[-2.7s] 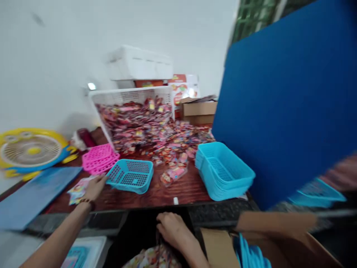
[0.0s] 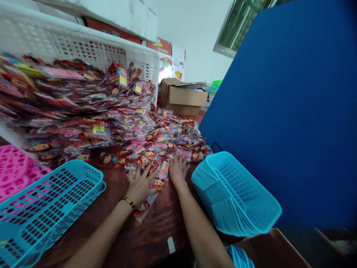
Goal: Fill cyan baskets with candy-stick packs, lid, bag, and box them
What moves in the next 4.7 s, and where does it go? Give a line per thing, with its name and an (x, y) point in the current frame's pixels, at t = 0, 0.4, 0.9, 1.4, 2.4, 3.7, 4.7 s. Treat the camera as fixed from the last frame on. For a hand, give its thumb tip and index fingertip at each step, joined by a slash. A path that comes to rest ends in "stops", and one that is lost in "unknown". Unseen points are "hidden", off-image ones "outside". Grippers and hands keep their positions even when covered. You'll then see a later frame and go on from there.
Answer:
bunch of pink candy-stick packs: hidden hidden hidden hidden (145, 233) (123, 263) outside
left hand: (154, 187)/(158, 170) (154, 192)/(157, 173) (143, 215)/(149, 196) (136, 214)/(140, 194) (129, 226)/(134, 211) outside/(120, 261) outside
right hand: (172, 161)/(175, 155) (176, 153)/(182, 151) (152, 180)/(162, 172) (156, 199)/(164, 184) (169, 205)/(165, 194) (126, 257)/(131, 245) (139, 261)/outside

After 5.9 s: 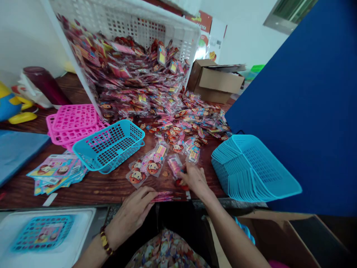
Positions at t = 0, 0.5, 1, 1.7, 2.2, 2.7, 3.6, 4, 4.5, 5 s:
pink candy-stick pack: (139, 172) (139, 172) (139, 172) (139, 172) (139, 171) (152, 167) hidden hidden hidden hidden
left hand: (152, 202)/(160, 195) (148, 200)/(158, 195) (150, 200)/(155, 199) stops
right hand: (180, 171)/(183, 167) (179, 171)/(178, 168) (167, 159)/(155, 153) (172, 164)/(177, 161) (152, 173)/(151, 160) (163, 178)/(161, 169) (191, 173)/(194, 169) (196, 174)/(184, 167) (191, 179)/(185, 169) (185, 171)/(181, 169)

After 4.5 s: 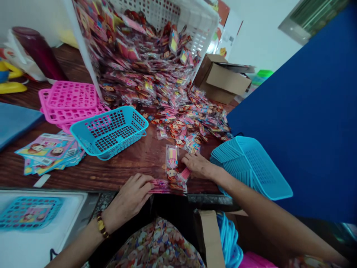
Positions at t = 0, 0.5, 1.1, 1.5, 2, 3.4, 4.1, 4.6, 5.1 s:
bunch of pink candy-stick packs: (162, 186) (161, 186) (160, 186) (161, 183) (156, 182) (158, 179) (160, 178) (167, 181) (167, 184)
left hand: (148, 191)/(155, 188) (149, 191)/(154, 189) (148, 190)/(154, 188) (149, 188)/(155, 186) (150, 188)/(156, 183) (158, 187)/(153, 160) (156, 185)/(159, 164) (154, 187)/(160, 170) (153, 186)/(156, 177)
right hand: (189, 174)/(184, 163) (185, 165)/(181, 163) (169, 158)/(181, 151) (164, 161)/(162, 149) (155, 193)/(154, 176) (167, 184)/(164, 170) (170, 187)/(166, 170) (194, 180)/(192, 179) (188, 180)/(187, 185)

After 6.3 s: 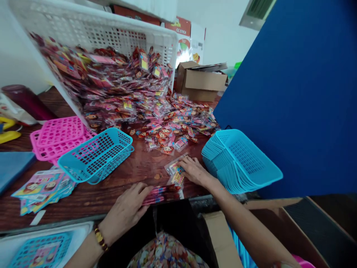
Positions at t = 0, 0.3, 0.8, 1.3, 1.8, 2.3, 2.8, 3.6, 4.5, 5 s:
bunch of pink candy-stick packs: (160, 195) (158, 195) (156, 195) (157, 197) (156, 197) (155, 197) (157, 196) (156, 198) (155, 194) (153, 190)
blue candy-stick pack: (176, 173) (182, 166) (185, 161) stops
left hand: (145, 202)/(154, 190) (144, 203)/(154, 189) (143, 204)/(154, 189) (143, 205)/(154, 190) (143, 207)/(152, 188) (144, 205)/(153, 191) (142, 207)/(152, 189) (143, 207)/(153, 191) (143, 203)/(151, 189) (146, 198)/(152, 175)
right hand: (182, 173)/(177, 166) (188, 160)/(184, 154) (165, 172)/(158, 168) unknown

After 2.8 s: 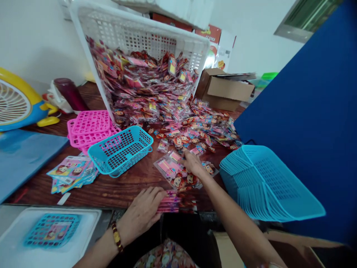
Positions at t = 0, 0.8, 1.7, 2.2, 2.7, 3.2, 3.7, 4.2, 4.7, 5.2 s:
bunch of pink candy-stick packs: (171, 202) (170, 203) (169, 200) (169, 195) (171, 194) stops
left hand: (155, 209)/(167, 194) (156, 210)/(168, 195) (157, 206)/(167, 194) (160, 201)/(169, 179) (158, 202)/(168, 183) (158, 201)/(169, 183) stops
right hand: (180, 160)/(181, 157) (169, 179)/(166, 174) (168, 185)/(165, 178) (174, 204)/(167, 187) (177, 156)/(172, 147) (176, 149)/(177, 141) (183, 163)/(186, 162) (185, 166)/(175, 164) (183, 165)/(184, 161) (178, 168)/(181, 156)

